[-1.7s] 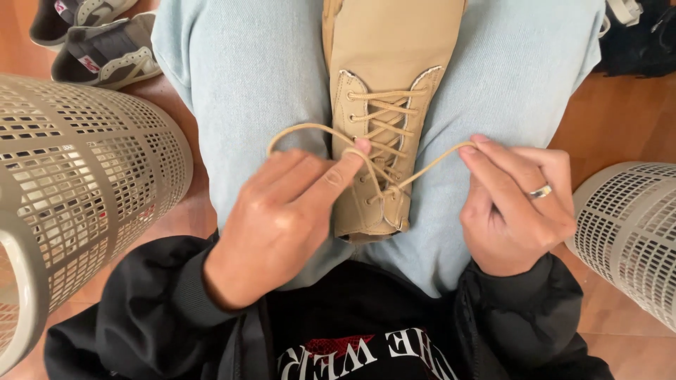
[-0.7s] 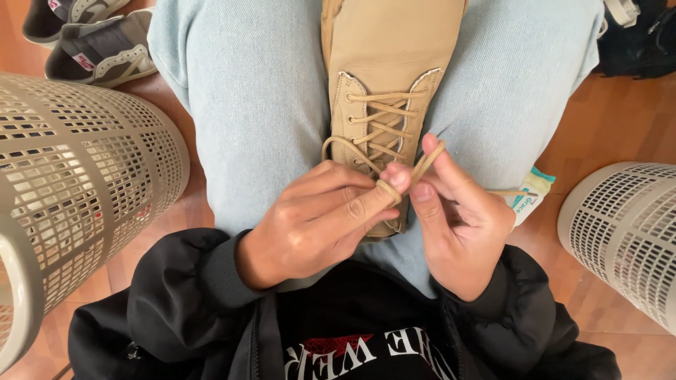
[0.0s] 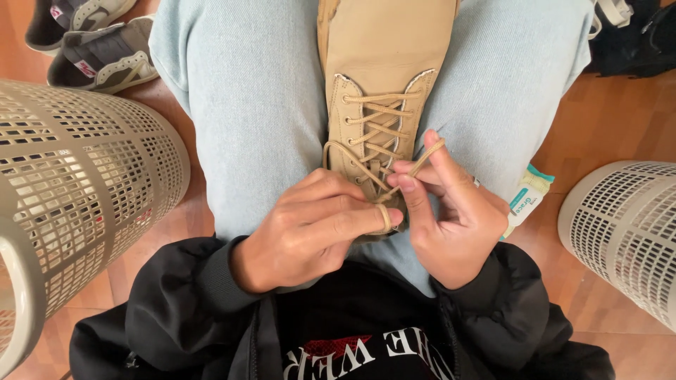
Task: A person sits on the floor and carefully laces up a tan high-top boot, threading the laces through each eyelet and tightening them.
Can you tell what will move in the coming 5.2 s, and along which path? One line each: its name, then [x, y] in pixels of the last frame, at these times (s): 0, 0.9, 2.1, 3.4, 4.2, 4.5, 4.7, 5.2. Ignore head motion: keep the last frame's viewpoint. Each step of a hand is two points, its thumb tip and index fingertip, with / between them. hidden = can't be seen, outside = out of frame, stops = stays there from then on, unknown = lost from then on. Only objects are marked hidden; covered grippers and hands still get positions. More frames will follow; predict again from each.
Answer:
tan bootlace: [386, 185] [385, 186] [382, 196] [390, 183] [389, 184] [387, 181] [388, 186] [390, 198]
left hand: [362, 223]/[393, 214] [381, 202]/[393, 183] [384, 214]/[395, 199] [381, 235]/[406, 225] [375, 219]/[392, 216] [371, 218]/[398, 213] [383, 225]/[407, 221] [346, 237]/[360, 232]
right hand: [400, 176]/[428, 133] [384, 202]/[389, 197] [408, 228]/[406, 228] [391, 210]/[391, 203] [404, 223]/[379, 199] [403, 203]/[392, 186] [410, 190]/[402, 179] [478, 177]/[478, 195]

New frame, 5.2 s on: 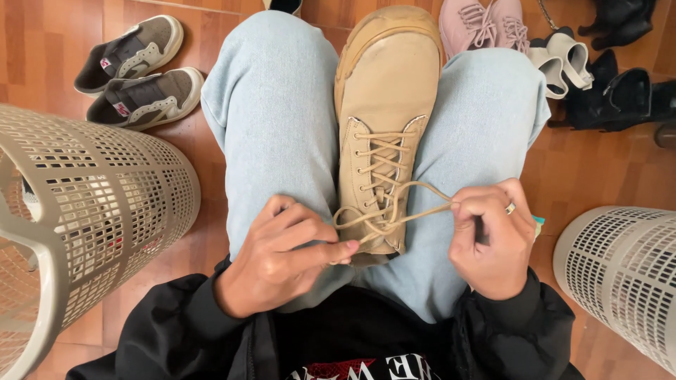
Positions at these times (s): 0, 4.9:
tan bootlace: [384, 220] [346, 165]
left hand: [347, 250]/[359, 245] [227, 193]/[276, 206]
right hand: [459, 205]/[458, 219] [528, 213]/[526, 222]

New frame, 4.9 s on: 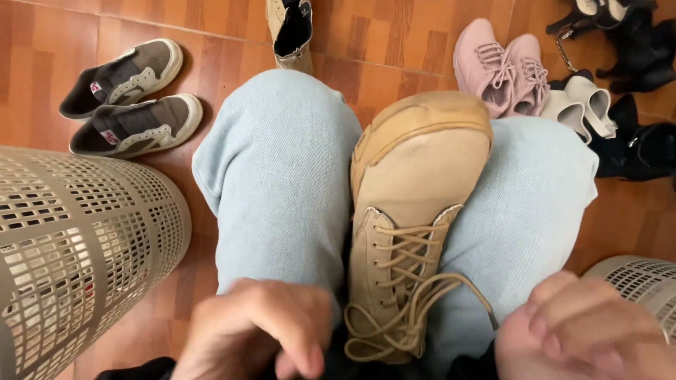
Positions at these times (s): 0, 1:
left hand: outside/[309, 362] [376, 304]/[376, 296]
right hand: [615, 353]/[610, 362] [470, 274]/[477, 281]

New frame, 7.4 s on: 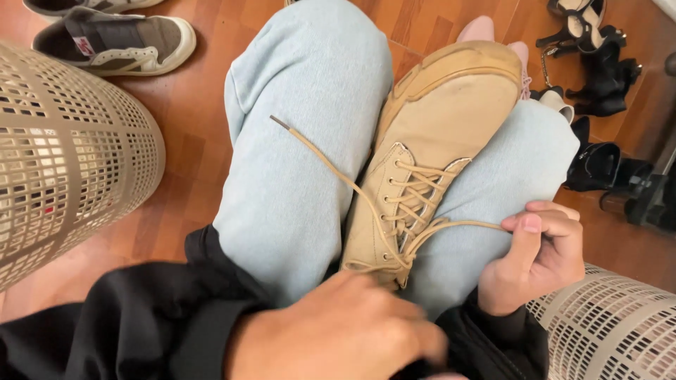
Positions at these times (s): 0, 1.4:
tan high-top boot: [428, 166] [340, 123]
left hand: [436, 378]/[378, 349] [393, 86]/[360, 83]

